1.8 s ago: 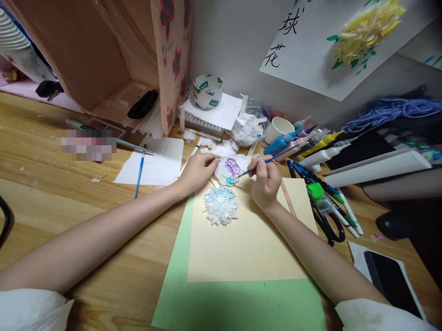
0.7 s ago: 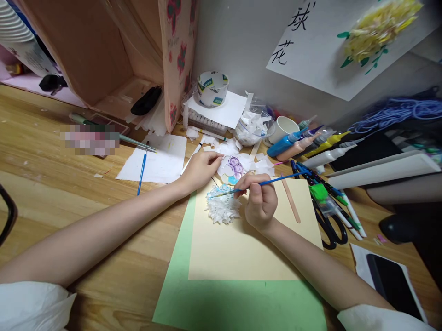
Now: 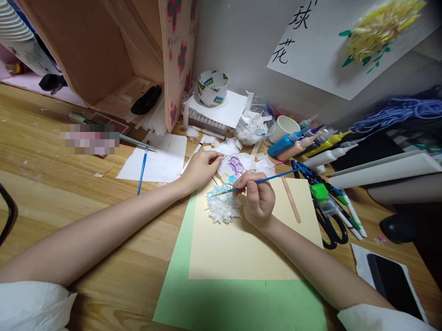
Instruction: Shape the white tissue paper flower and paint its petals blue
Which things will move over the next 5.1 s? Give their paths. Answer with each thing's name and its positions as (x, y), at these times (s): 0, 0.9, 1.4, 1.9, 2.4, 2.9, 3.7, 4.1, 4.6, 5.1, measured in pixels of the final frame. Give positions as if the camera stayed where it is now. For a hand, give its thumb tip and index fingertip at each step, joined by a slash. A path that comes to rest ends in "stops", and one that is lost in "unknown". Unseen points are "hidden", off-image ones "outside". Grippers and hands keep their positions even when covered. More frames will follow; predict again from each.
blue-handled paintbrush: (255, 183) (255, 184) (258, 189) (259, 188) (256, 187) (263, 187) (272, 164) (263, 186) stops
right hand: (249, 183)/(239, 189) (252, 182)/(241, 189) (248, 189)/(237, 196) (247, 189)/(237, 195) (249, 186)/(240, 192) (261, 184)/(248, 191) (275, 160)/(261, 168) (263, 182)/(252, 189) (257, 186)/(247, 192) (257, 187)/(246, 194)

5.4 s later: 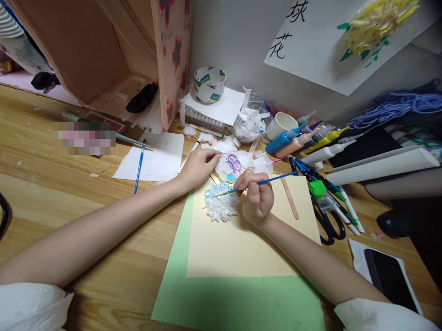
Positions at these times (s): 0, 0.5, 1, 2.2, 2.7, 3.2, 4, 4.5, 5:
blue-handled paintbrush: (256, 184) (257, 184) (257, 183) (273, 177) (270, 181) (267, 182) (267, 177) (281, 166) (276, 187)
right hand: (253, 183)/(242, 190) (255, 182)/(244, 191) (257, 181)/(246, 191) (271, 173)/(256, 182) (262, 180)/(249, 189) (262, 180)/(250, 189) (263, 176)/(251, 185) (282, 165)/(271, 166) (274, 183)/(261, 185)

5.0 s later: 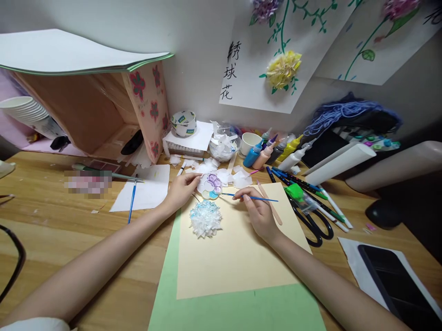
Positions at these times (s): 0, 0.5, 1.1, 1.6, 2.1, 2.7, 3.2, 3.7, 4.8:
blue-handled paintbrush: (249, 198) (255, 202) (246, 214) (245, 215) (246, 212) (244, 213) (250, 214) (250, 214) (253, 202)
right hand: (246, 195)/(236, 198) (253, 200)/(243, 202) (243, 213)/(234, 217) (242, 213)/(233, 217) (243, 211)/(233, 215) (243, 212)/(234, 215) (246, 212)/(237, 215) (247, 213)/(238, 217) (249, 199)/(242, 199)

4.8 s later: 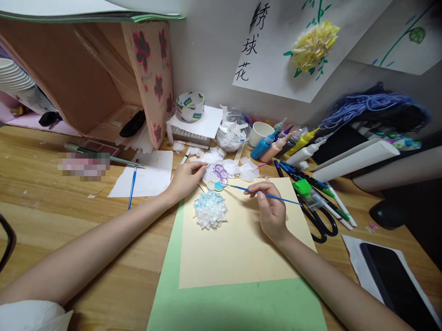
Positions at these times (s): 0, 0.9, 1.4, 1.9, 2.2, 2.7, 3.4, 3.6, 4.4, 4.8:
blue-handled paintbrush: (263, 195) (262, 215) (260, 218) (255, 217) (258, 214) (254, 214) (260, 214) (259, 214) (266, 182) (263, 189)
right hand: (259, 191)/(251, 191) (256, 214)/(247, 217) (255, 216)/(246, 220) (254, 215)/(245, 220) (253, 212)/(244, 216) (251, 213)/(242, 218) (257, 212)/(249, 217) (255, 213)/(246, 216) (264, 179)/(262, 179) (256, 186)/(250, 185)

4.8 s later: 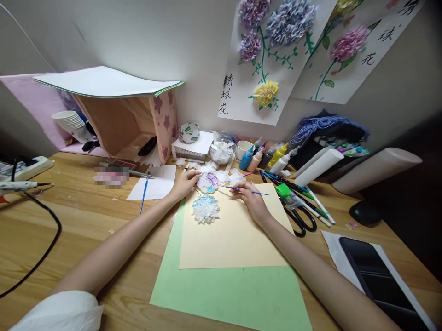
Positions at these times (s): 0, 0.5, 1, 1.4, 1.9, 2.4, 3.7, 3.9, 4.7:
right hand: (239, 188)/(235, 188) (234, 190)/(230, 191) (242, 183)/(241, 192) (243, 181)/(241, 195) stops

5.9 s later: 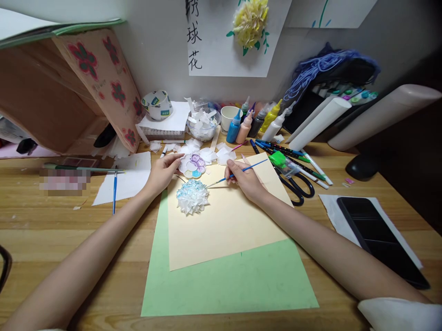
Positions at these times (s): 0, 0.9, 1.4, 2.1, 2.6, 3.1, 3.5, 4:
right hand: (230, 158)/(228, 177) (222, 165)/(220, 175) (215, 177)/(212, 177) (217, 174)/(214, 175) (216, 172)/(219, 175) (218, 171)/(221, 174) (218, 176)/(226, 178) (217, 176)/(227, 178)

